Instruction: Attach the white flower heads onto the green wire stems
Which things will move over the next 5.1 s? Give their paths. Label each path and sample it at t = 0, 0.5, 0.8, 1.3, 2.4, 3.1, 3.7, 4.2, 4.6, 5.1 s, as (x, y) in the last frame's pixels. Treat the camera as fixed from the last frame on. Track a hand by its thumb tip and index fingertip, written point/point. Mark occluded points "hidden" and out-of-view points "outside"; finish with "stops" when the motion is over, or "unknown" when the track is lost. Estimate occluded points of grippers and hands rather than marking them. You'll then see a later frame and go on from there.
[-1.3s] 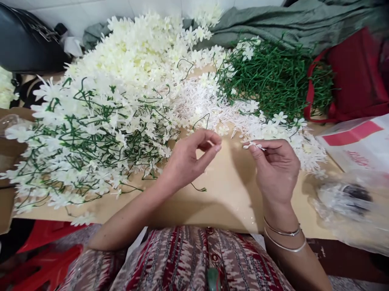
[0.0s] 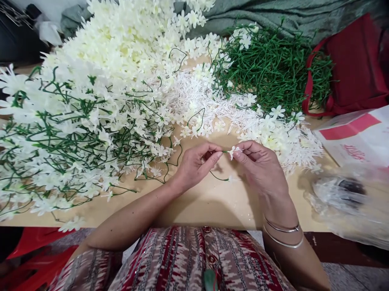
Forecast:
small white flower head: (233, 151) (225, 153) (226, 152) (233, 150) (225, 150) (223, 151) (225, 151) (226, 151) (224, 151) (216, 144)
green wire stem with a white flower: (213, 172) (213, 169) (214, 170) (215, 167) (213, 167) (213, 166) (213, 170) (211, 169) (211, 170) (204, 163)
left hand: (223, 154)/(223, 154) (221, 155)/(220, 158) (221, 155)/(220, 157) (221, 152)/(221, 152) (219, 153)/(218, 156) (219, 153)/(219, 156) (221, 153)/(221, 156) (222, 153)/(221, 157) (222, 152)/(221, 157) (211, 144)/(210, 144)
right hand: (229, 153)/(232, 153) (225, 155)/(226, 156) (225, 152)/(225, 154) (229, 149)/(229, 152) (222, 151)/(223, 154) (222, 152)/(224, 153) (221, 150)/(224, 152) (222, 152)/(226, 151) (220, 153)/(226, 153) (236, 148)/(236, 148)

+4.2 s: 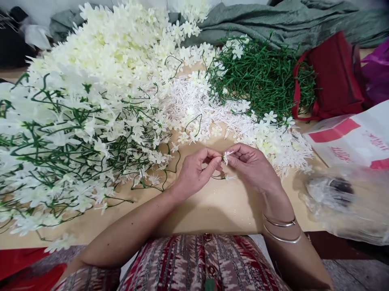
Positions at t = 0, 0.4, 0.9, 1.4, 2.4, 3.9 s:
small white flower head: (226, 157) (224, 157) (216, 150) hidden hidden hidden
green wire stem with a white flower: (212, 175) (212, 177) (205, 168) hidden hidden hidden
left hand: (222, 159)/(221, 163) (221, 158)/(220, 163) (211, 151)/(209, 150) (186, 159)/(178, 141) (208, 165)/(210, 165) (215, 165)/(211, 167)
right hand: (222, 158)/(225, 157) (220, 158)/(225, 159) (235, 153)/(235, 153) (233, 145)/(232, 148) (212, 146)/(213, 147) (231, 134)/(222, 135)

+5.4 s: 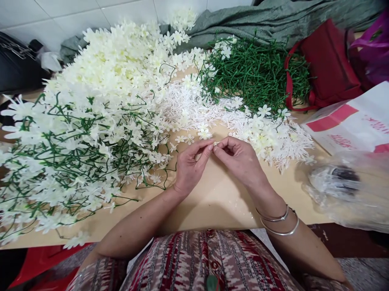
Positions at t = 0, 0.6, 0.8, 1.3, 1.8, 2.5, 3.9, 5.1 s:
small white flower head: (215, 144) (214, 142) (215, 142) (215, 142) (232, 139) (234, 136) (233, 136) (230, 148)
left hand: (212, 148)/(215, 143) (211, 146)/(212, 142) (209, 147)/(212, 144) (206, 146)/(209, 139) (196, 138)/(196, 132) (198, 137)/(202, 135) (216, 85)/(212, 89) (213, 148)/(200, 161)
right hand: (213, 147)/(217, 154) (213, 145)/(216, 149) (213, 145)/(216, 138) (217, 144)/(218, 145) (233, 140)/(235, 140) (234, 136)/(239, 134) (232, 136)/(234, 136) (228, 150)/(230, 147)

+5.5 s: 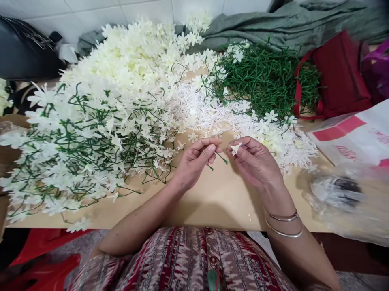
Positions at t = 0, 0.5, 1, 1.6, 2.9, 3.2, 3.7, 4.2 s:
small white flower head: (235, 149) (235, 150) (230, 151) (226, 152) (224, 151) (225, 149) (226, 153) (234, 176)
forked green wire stem: (211, 157) (207, 168) (209, 169) (210, 168) (210, 168) (210, 168) (211, 170) (211, 178)
left hand: (219, 147)/(221, 144) (223, 152)/(223, 150) (220, 151)/(224, 151) (223, 153)/(221, 156) (224, 152)/(221, 156) (221, 150)/(218, 153) (222, 153)/(221, 157) (211, 149)/(210, 139)
right hand: (235, 149)/(236, 146) (233, 149)/(234, 148) (228, 150)/(230, 149) (221, 151)/(224, 153) (221, 152)/(226, 152) (231, 146)/(229, 144) (222, 154)/(225, 147) (237, 144)/(240, 140)

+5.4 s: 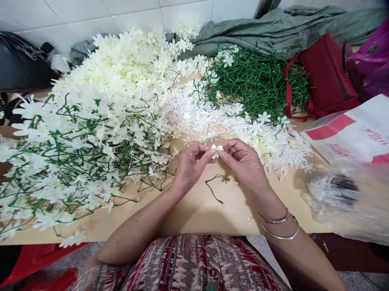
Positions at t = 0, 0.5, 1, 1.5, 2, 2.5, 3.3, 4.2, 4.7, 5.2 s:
flat white flower head: hidden (231, 146) (224, 149) (222, 150) (223, 150) (223, 149) hidden hidden hidden hidden
left hand: (220, 152)/(212, 155) (215, 148)/(210, 149) (222, 155)/(220, 148) (219, 153)/(218, 149) (219, 152)/(214, 158) (221, 152)/(218, 155) (221, 152)/(218, 156) (218, 154)/(221, 154) (215, 154)/(221, 151) (216, 157)/(223, 150)
right hand: (216, 153)/(219, 152) (229, 143)/(233, 140) (221, 151)/(223, 152) (219, 152)/(219, 151) (221, 153)/(217, 150) (222, 152)/(225, 151) (220, 153)/(215, 150) (220, 153)/(215, 152) (218, 154)/(214, 150) (221, 151)/(216, 150)

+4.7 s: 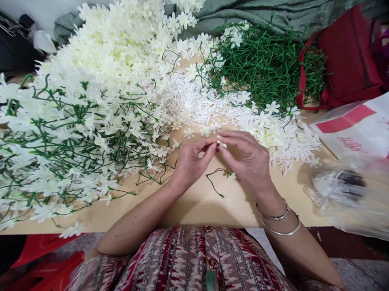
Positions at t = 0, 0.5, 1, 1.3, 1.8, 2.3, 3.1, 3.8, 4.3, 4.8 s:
flat white flower head: (220, 144) (220, 143) (216, 141) (210, 139) (203, 134) (222, 154) (218, 142) (218, 140) (218, 137) (220, 140)
left hand: (216, 146)/(223, 144) (217, 150)/(225, 143) (209, 140)/(210, 144) (209, 140)/(204, 142) (200, 136)/(198, 129) (222, 156)/(224, 153) (215, 147)/(219, 146) (211, 142)/(218, 138) (212, 137)/(216, 137) (215, 138)/(216, 136)
right hand: (220, 147)/(216, 142) (223, 144)/(218, 143) (235, 136)/(234, 137) (243, 131)/(247, 131) (239, 134)/(236, 126) (245, 127)/(241, 121) (244, 102)/(242, 103) (241, 114)/(236, 117) (259, 137)/(252, 133) (238, 153)/(235, 150)

